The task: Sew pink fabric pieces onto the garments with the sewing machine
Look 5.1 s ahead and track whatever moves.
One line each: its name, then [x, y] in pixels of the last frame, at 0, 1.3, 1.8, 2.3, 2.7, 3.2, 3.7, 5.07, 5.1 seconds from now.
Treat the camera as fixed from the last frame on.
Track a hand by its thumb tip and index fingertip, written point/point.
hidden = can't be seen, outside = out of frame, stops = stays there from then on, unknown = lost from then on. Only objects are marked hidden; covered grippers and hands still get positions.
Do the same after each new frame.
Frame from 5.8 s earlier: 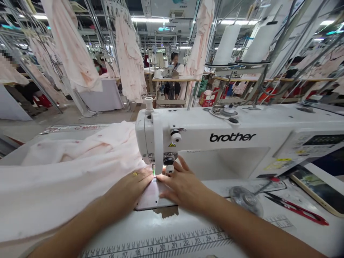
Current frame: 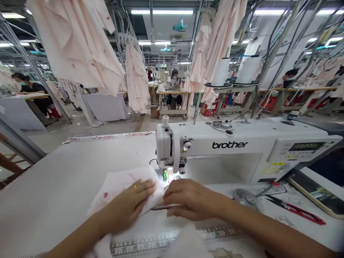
ruffled pink fabric piece: [126, 204] [131, 191] [133, 190] [132, 189] [131, 188] [130, 190] [132, 186] stops
left hand: [144, 197]/[157, 186] [154, 188]/[168, 181] [156, 190]/[168, 189] [156, 185]/[169, 185] [158, 188]/[170, 191] [163, 185]/[164, 189] [158, 192]/[170, 192] [154, 181]/[163, 177] [153, 181]/[163, 178]
right hand: [169, 222]/[163, 213] [174, 194]/[174, 186] [177, 196]/[175, 191] [176, 192]/[173, 187] [174, 195]/[173, 190] [170, 184]/[175, 189] [176, 194]/[172, 195] [175, 190]/[173, 183] [175, 190]/[173, 183]

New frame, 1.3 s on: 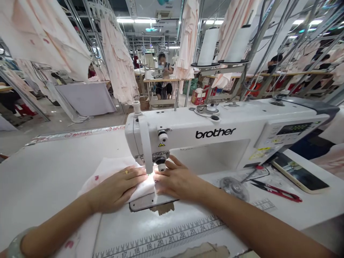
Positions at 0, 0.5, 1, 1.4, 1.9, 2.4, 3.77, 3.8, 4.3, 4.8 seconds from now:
ruffled pink fabric piece: [102, 197] [105, 196] [104, 195] [102, 194] [102, 196] [105, 191] [104, 189] [104, 189] [75, 222] [83, 221]
left hand: [134, 188]/[150, 178] [135, 190]/[151, 187] [136, 185]/[151, 183] [138, 189]/[152, 190] [144, 184]/[145, 189] [138, 192]/[152, 190] [135, 180]/[146, 174] [134, 180]/[146, 174] [113, 164]/[116, 152] unknown
right hand: [157, 193]/[157, 184] [159, 194]/[159, 189] [158, 190]/[156, 184] [155, 195]/[156, 188] [152, 182]/[158, 186] [159, 193]/[154, 193] [158, 188]/[156, 180] [158, 188]/[156, 180] [157, 187]/[155, 180] [156, 189]/[152, 184]

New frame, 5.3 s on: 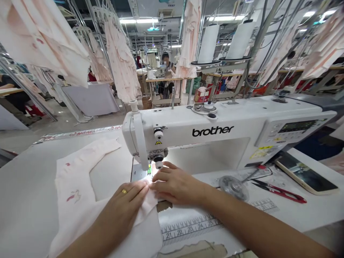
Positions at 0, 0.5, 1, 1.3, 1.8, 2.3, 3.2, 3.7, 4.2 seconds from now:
ruffled pink fabric piece: [94, 211] [101, 197] [103, 197] [99, 197] [99, 192] [101, 187] [101, 188] [105, 188] [108, 218]
left hand: [138, 198]/[152, 189] [140, 186]/[151, 179] [139, 183]/[150, 177] [139, 186]/[151, 182] [135, 186]/[152, 183] [138, 188]/[151, 187] [131, 178]/[148, 172] [96, 165]/[95, 166] outside/[115, 256]
right hand: [156, 194]/[151, 189] [154, 186]/[150, 181] [154, 185]/[150, 177] [156, 188]/[150, 182] [155, 189]/[153, 182] [154, 194]/[152, 185] [155, 185]/[154, 178] [155, 184]/[153, 178] [147, 244]/[135, 218]

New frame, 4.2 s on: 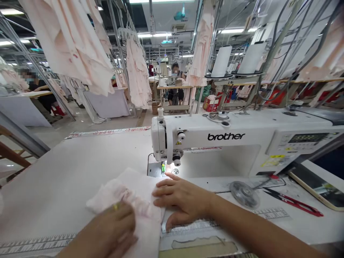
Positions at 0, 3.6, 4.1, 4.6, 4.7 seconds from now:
ruffled pink fabric piece: [132, 204] hidden [150, 239] hidden hidden
pink printed garment: hidden outside [37, 256] [101, 220] [106, 215]
left hand: [132, 239]/[136, 238] [119, 210]/[130, 165] [83, 146]/[88, 144] [127, 171]/[129, 166] [145, 169]/[149, 166]
right hand: [165, 229]/[154, 207] [116, 242]/[120, 209] outside [177, 238]/[171, 193] [175, 217]/[161, 192]

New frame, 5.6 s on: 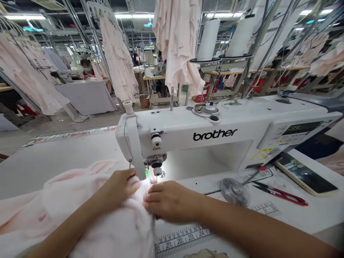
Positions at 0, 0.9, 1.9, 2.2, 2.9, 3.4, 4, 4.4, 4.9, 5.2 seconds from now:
ruffled pink fabric piece: hidden hidden hidden hidden [137, 219] [140, 227] [145, 238] [149, 246] [140, 232] [143, 235]
pink printed garment: [86, 211] [76, 211] [82, 206] [81, 208] [75, 222] [83, 220] [72, 221] [67, 212] [70, 208] [72, 203]
right hand: [150, 209]/[152, 211] [149, 204]/[148, 197] [152, 194]/[151, 187] [153, 193]/[152, 185] outside/[145, 249] [154, 240]/[159, 241] [153, 234]/[160, 235] [151, 213]/[151, 210] [158, 243]/[164, 232] [148, 202]/[150, 195]

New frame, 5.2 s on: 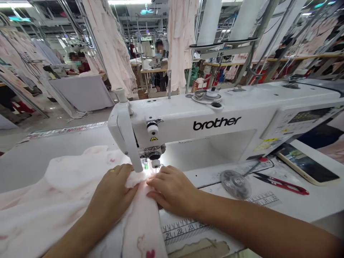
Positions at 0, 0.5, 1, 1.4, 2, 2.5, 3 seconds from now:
ruffled pink fabric piece: [142, 226] [144, 234] [146, 237] [144, 235] [145, 226] [146, 216] [147, 243]
pink printed garment: [67, 197] [65, 200] [70, 197] [74, 194] [62, 200] [67, 195] [46, 225]
left hand: [134, 182]/[134, 178] [133, 179]/[138, 178] [129, 202]/[145, 199] [143, 193]/[143, 201] [129, 193]/[149, 186] [129, 181]/[146, 175] [137, 189]/[144, 175]
right hand: [147, 194]/[149, 187] [151, 192]/[142, 191] [158, 212]/[162, 209] [159, 212]/[164, 210] [153, 185]/[154, 183] [153, 185]/[153, 178] [155, 199]/[158, 191]

